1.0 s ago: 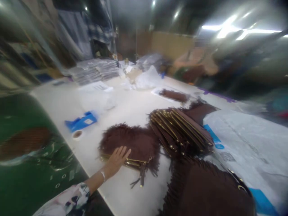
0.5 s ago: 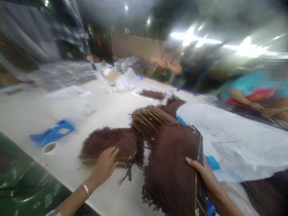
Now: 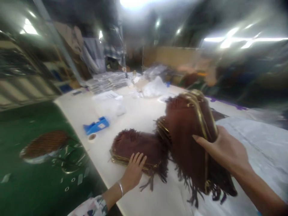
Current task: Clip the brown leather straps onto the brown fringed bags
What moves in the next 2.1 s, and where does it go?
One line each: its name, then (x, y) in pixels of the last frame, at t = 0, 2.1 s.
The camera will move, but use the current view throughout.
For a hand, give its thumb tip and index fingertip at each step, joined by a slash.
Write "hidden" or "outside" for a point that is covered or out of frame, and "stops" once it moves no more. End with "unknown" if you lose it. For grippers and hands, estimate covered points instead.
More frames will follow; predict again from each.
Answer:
handful of brown fringed bags: (197, 144) outside
large white plastic mailer bag: (261, 150) outside
left hand: (139, 170)/(147, 157) outside/(281, 172)
right hand: (195, 137)/(207, 130) outside

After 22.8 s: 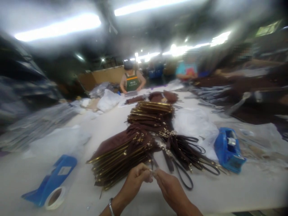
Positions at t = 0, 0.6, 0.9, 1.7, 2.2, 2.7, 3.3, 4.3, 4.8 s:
single brown strap with gold clasp: (152, 174) (152, 171) (150, 156) (144, 144) (142, 137) (143, 132) (143, 133) (141, 134) (137, 151)
left hand: (151, 171)/(151, 175) (152, 167)/(151, 166) (148, 152)/(149, 152) (141, 140)/(143, 141) (135, 132)/(138, 134) (138, 131)/(141, 133) (138, 132)/(138, 135) (136, 134)/(138, 135) (123, 125)/(123, 123)
right hand: (156, 176)/(154, 182) (154, 174)/(150, 166) (154, 158)/(150, 152) (146, 145)/(143, 140) (145, 139)/(143, 135) (146, 134)/(144, 131) (145, 134)/(144, 132) (145, 138)/(142, 136) (140, 152)/(139, 148)

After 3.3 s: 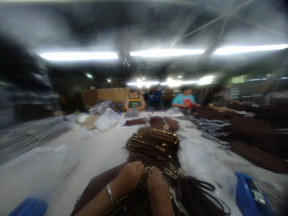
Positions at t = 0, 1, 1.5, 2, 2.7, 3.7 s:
stack of brown fringed bags: (128, 204) (128, 204) (128, 204) (137, 203) outside outside
handful of brown fringed bags: (104, 185) (104, 185) (112, 186) (117, 192) (117, 212) outside
single brown strap with gold clasp: (149, 172) (148, 174) (143, 204) (146, 213) outside outside
left hand: (144, 172)/(144, 174) (142, 173)/(144, 175) (125, 157)/(124, 153) (125, 168)/(124, 172) (111, 197)/(112, 207) (142, 208)/outside
right hand: (152, 175)/(151, 170) (154, 182)/(149, 177) (147, 208)/(145, 199) (149, 215)/(142, 212) outside outside/(143, 212)

